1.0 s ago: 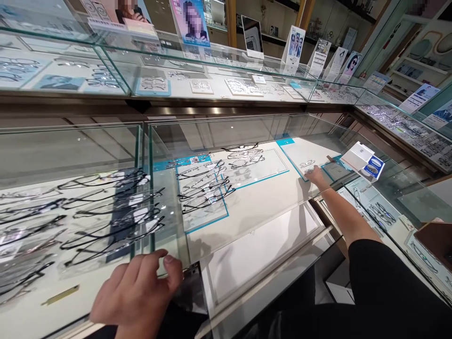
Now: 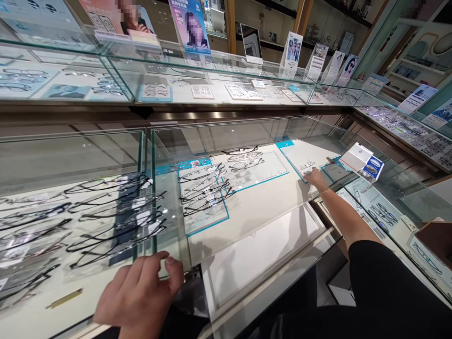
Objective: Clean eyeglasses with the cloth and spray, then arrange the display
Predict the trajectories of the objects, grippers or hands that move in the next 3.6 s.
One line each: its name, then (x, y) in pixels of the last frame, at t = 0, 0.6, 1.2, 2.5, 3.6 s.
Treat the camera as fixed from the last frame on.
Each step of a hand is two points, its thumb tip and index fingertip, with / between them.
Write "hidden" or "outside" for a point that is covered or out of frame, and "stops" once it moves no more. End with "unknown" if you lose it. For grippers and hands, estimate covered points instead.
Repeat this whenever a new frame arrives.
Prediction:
left hand: (164, 260)/(165, 257) (163, 260)/(166, 257) (158, 270)/(166, 261) (169, 258)/(175, 258) (199, 241)/(197, 244)
right hand: (305, 177)/(310, 170) (305, 178)/(310, 170) (301, 174)/(309, 162) (274, 245)/(267, 238) (255, 157)/(254, 161)

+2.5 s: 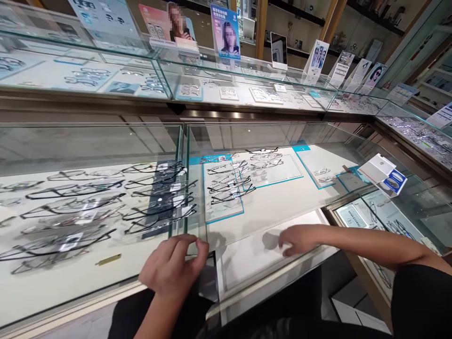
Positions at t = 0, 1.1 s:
left hand: (191, 241)/(196, 242) (216, 230)/(215, 233)
right hand: (283, 247)/(276, 239) (272, 158)/(271, 162)

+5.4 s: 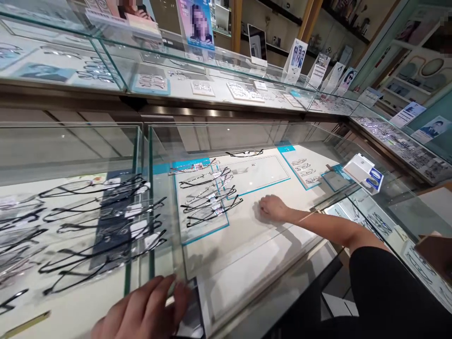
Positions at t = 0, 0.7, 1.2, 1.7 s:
black half-rim eyeglasses: (245, 153) (245, 153) (252, 159) (266, 262)
right hand: (261, 209)/(263, 211) (256, 155)/(252, 155) (261, 167)/(257, 160) (285, 287)/(274, 264)

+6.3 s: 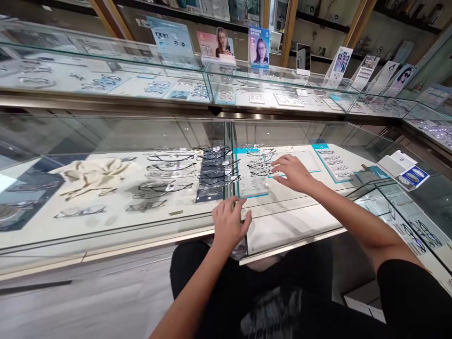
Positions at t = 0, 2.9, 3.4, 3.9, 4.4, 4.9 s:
black-framed eyeglasses: (263, 174) (315, 185) (319, 189) stops
bunch of thin dark eyeglasses: (261, 161) (261, 161) (261, 161) (261, 161) (257, 154) (273, 168)
right hand: (273, 177)/(270, 175) (320, 184)/(319, 186) (323, 189)/(321, 189) (276, 197)/(275, 201) (264, 155)/(263, 157) (284, 168)/(281, 171)

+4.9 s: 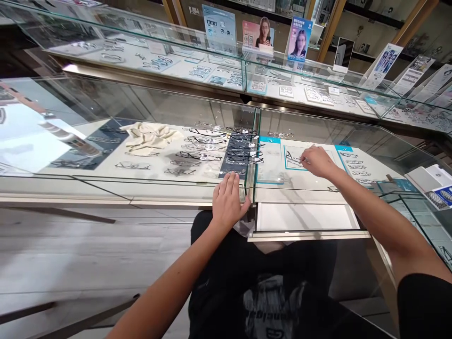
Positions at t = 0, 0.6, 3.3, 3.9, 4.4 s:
bunch of thin dark eyeglasses: (294, 159) (301, 208) (323, 165) (328, 163) (328, 163)
left hand: (246, 194)/(240, 175) (253, 193)/(250, 175) (219, 206)/(224, 198) (226, 196)/(229, 194) (240, 187)/(239, 189)
right hand: (303, 161)/(300, 165) (313, 210)/(308, 213) (329, 168)/(325, 166) (289, 233)/(300, 236) (282, 142)/(287, 149)

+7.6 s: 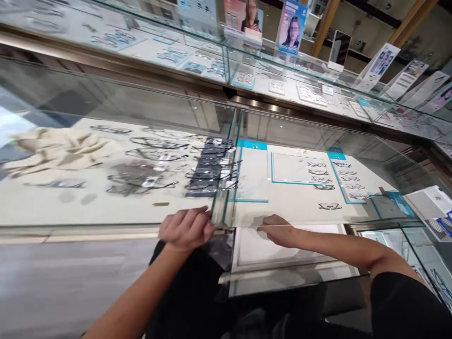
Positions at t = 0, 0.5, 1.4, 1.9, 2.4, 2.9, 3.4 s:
bunch of black eyeglasses with tags: (214, 184) (214, 184) (214, 172) (275, 259) (285, 196) (282, 187) (284, 194)
left hand: (207, 218)/(208, 217) (220, 207)/(221, 206) (176, 208)/(156, 198) (169, 211)/(141, 204) (170, 213)/(135, 208) (165, 211)/(131, 211) (165, 222)/(136, 214)
right hand: (260, 228)/(258, 219) (245, 210)/(231, 218) (230, 173)/(229, 177) (291, 251)/(288, 258) (294, 197)/(290, 199) (290, 188)/(286, 188) (290, 199)/(288, 198)

